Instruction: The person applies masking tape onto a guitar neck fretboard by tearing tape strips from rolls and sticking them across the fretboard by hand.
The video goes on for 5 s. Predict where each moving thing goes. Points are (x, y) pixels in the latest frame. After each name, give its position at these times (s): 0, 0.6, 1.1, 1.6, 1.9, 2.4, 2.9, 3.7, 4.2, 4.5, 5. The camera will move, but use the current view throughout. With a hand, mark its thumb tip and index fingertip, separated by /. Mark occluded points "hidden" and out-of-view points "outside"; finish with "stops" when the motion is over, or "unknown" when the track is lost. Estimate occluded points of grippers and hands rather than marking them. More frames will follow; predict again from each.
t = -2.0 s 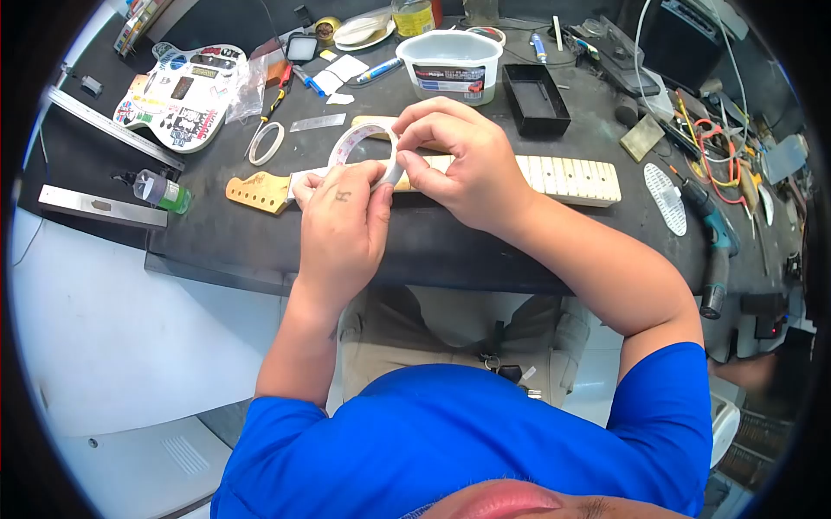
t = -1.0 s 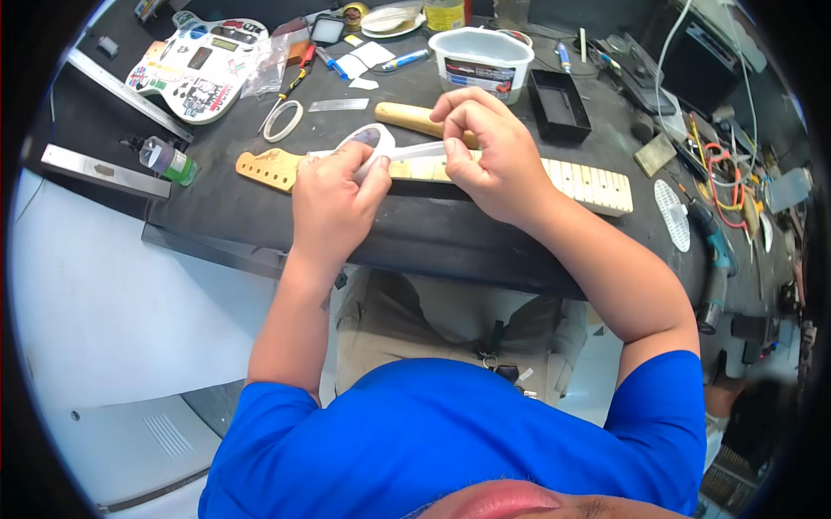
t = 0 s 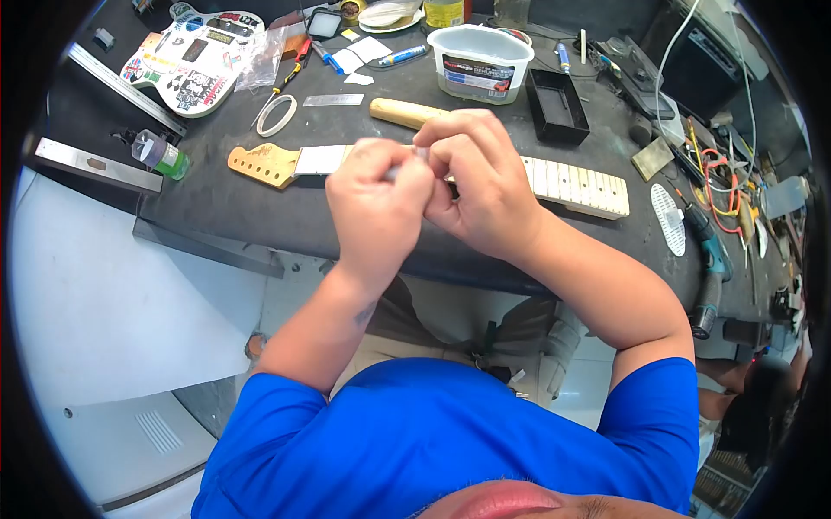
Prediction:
wide white masking tape roll: (393, 169) (355, 98) stops
wooden guitar neck: (439, 170) (431, 168) (442, 201) stops
white masking tape strip: (421, 154) (437, 129) (393, 186) (390, 195) (396, 193) stops
left hand: (407, 157)/(413, 163) (328, 184)/(331, 147) (377, 166)/(380, 170) (388, 171)/(389, 182) (391, 167)/(391, 178) (392, 169)/(395, 176) (393, 169)/(396, 176) (391, 169)/(394, 176) stops
right hand: (430, 178)/(441, 168) (483, 98)/(435, 102) (450, 133)/(388, 161) (417, 222)/(395, 198) (414, 218)/(395, 210) (411, 221)/(395, 211) (408, 220)/(391, 204) (405, 220)/(394, 212) (406, 220)/(393, 213) stops

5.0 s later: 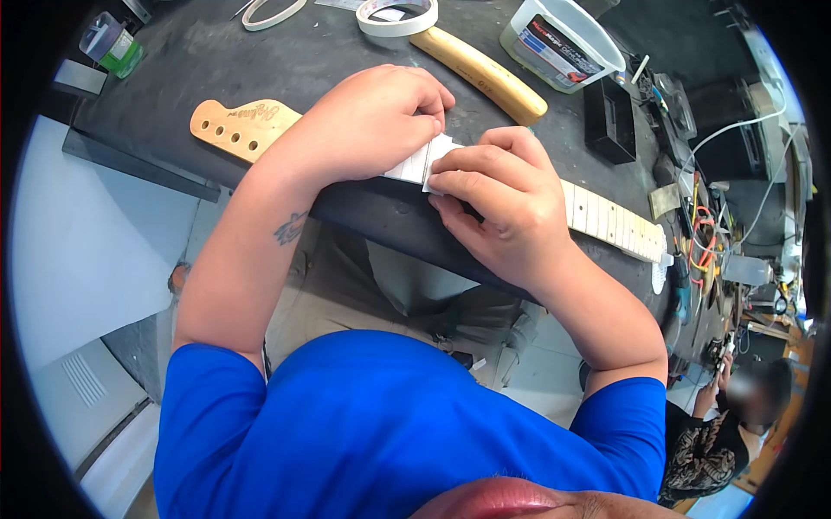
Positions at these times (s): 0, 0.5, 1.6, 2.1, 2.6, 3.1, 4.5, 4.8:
wide white masking tape roll: (397, 16) (397, 16) (397, 16) (397, 16) (397, 16) (397, 16) (399, 14) (462, 78)
wooden guitar neck: (448, 170) (448, 170) (448, 170) (454, 169) (453, 167) (452, 165) (458, 157) (462, 159)
white masking tape strip: (436, 156) (444, 157) (487, 185) (510, 187) (494, 188) (493, 183) (502, 173) (502, 173)
left hand: (434, 122)/(421, 129) (435, 122)/(420, 130) (419, 113)/(426, 114) (439, 155)/(447, 134) (450, 143)/(427, 136) (430, 191)/(429, 138) (392, 28)/(403, 3) (470, 123)/(470, 112)
right hand: (447, 199)/(439, 181) (447, 206)/(442, 185) (453, 199)/(473, 130) (466, 184)/(491, 121) (484, 180)/(495, 120) (488, 184)/(500, 113) (492, 198)/(498, 179) (569, 117)/(581, 92)

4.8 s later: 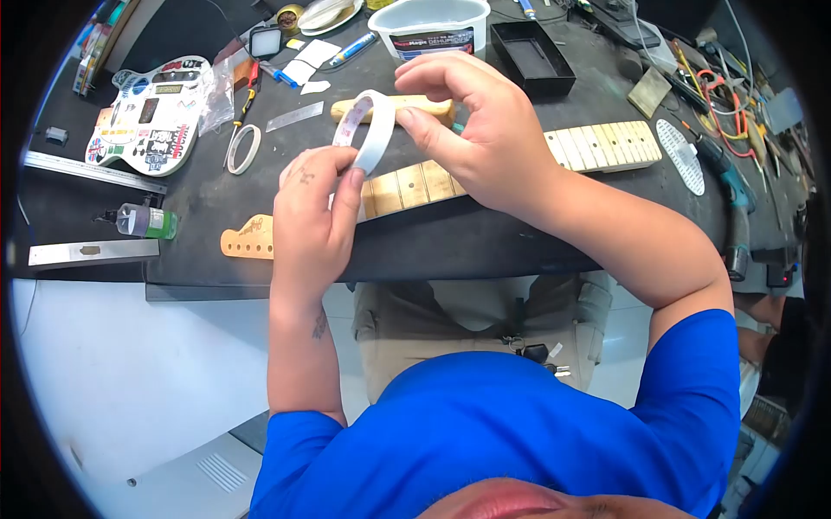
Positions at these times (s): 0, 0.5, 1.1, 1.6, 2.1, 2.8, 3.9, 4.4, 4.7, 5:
wide white masking tape roll: (365, 132) (385, 154) (335, 150) (367, 153) (290, 144) stops
white masking tape strip: hidden hidden (380, 173) (391, 169) (373, 168) (360, 201) (370, 203) stops
left hand: (359, 173)/(358, 164) (381, 190)/(386, 171) (358, 178)/(356, 169) (386, 181)/(391, 180) (297, 152)/(300, 142) (352, 182)/(355, 195) (355, 180)/(358, 170) (351, 184)/(359, 173) (356, 181)/(362, 170) (359, 181)/(364, 173)
right hand: (410, 116)/(406, 89) (420, 135)/(425, 127) (409, 140)/(400, 87) (404, 176)/(407, 164) (405, 165)/(375, 166) (401, 229)/(384, 197) (388, 224)/(371, 226) (383, 223)/(368, 223) (385, 223)/(370, 224) (381, 223)/(359, 199)

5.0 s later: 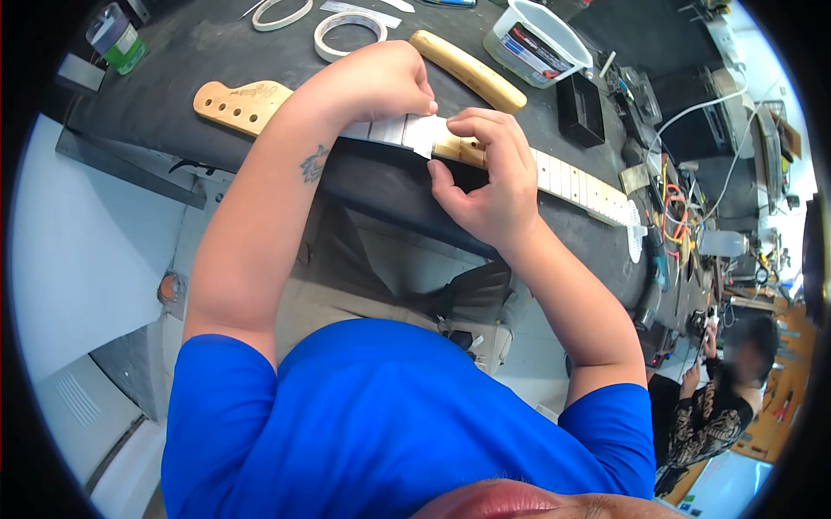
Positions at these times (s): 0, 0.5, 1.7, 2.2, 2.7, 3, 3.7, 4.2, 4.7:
wide white masking tape roll: (351, 36) (351, 36) (351, 36) (351, 36) (351, 36) (351, 36) (440, 66) (498, 116) (465, 86)
wooden guitar neck: (448, 141) (448, 141) (448, 141) (444, 141) (447, 143) (441, 141) (432, 134) stops
left hand: (423, 112)/(419, 107) (422, 110)/(418, 107) (430, 118)/(424, 119) (434, 116)/(405, 118) (417, 155)/(406, 123) (419, 152)/(430, 116) (443, 84)/(437, 85) (525, 152)/(515, 144) (492, 121)/(478, 114)
right hand: (435, 163)/(454, 131) (431, 164)/(432, 156) (432, 170)/(432, 158) (438, 173)/(442, 167) (596, 135)/(604, 135) (577, 129)/(585, 128) (531, 123)/(539, 107) (537, 130)/(534, 131) (544, 135)/(549, 141)

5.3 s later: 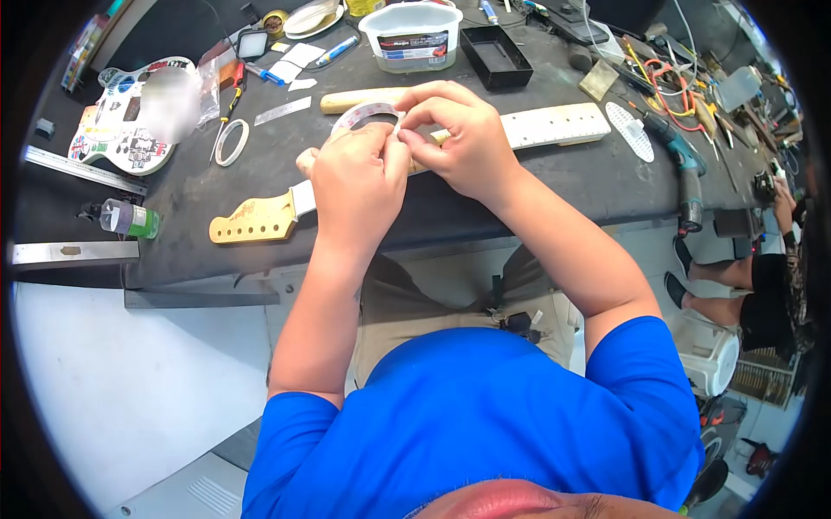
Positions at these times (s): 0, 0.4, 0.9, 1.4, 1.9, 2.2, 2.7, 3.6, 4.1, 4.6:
wide white masking tape roll: (365, 130) (308, 127) (300, 135) stops
white masking tape strip: (408, 127) (424, 105) (363, 154) (365, 166) stops
left hand: (396, 137)/(396, 142) (301, 135)/(306, 130) (358, 133)/(365, 140) (360, 143)/(369, 136) (362, 144)/(369, 139) (362, 145)/(369, 140) (364, 145)/(371, 140) (363, 144)/(368, 138) (364, 143)/(369, 139) (360, 147)/(363, 137)
right hand: (407, 137)/(409, 124) (433, 115)/(425, 107) (407, 132)/(374, 132) (385, 186)/(375, 181) (389, 188)/(374, 185) (385, 189)/(374, 187) (387, 192)/(379, 189) (381, 196)/(376, 192) (382, 196)/(376, 191) (381, 184)/(377, 149)

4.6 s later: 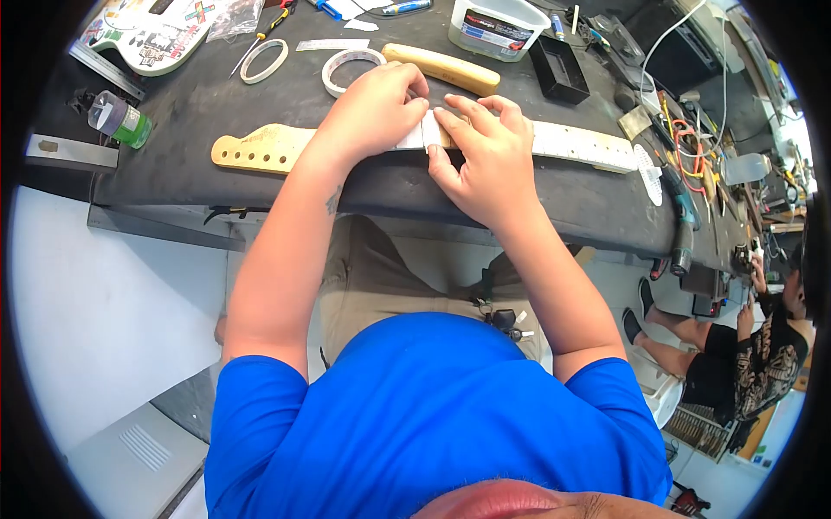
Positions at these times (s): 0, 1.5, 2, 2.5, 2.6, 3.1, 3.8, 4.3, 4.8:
wide white masking tape roll: (355, 73) (355, 73) (355, 73) (355, 73) (355, 73) (424, 94) (457, 133) (458, 138) (446, 144)
wooden guitar neck: (434, 131) (447, 133) (447, 132) (449, 133) (452, 133) (482, 142) stops
white masking tape strip: (431, 130) (460, 132) (460, 132) hidden hidden hidden hidden hidden hidden
left hand: (421, 105)/(423, 97) (437, 155)/(425, 122) (434, 155)/(417, 118) (416, 155)/(392, 119) (411, 146)/(391, 119) (396, 124)/(402, 116) (448, 191)/(451, 171) (444, 198)/(446, 176) (430, 192)/(436, 178)
right hand: (437, 148)/(446, 112) (477, 131)/(477, 116) (477, 136)/(480, 126) (530, 171)/(534, 164) (526, 165)/(530, 157) (513, 144)/(519, 127) (487, 152)/(507, 136) (505, 167)/(514, 164) (494, 162)/(504, 146)

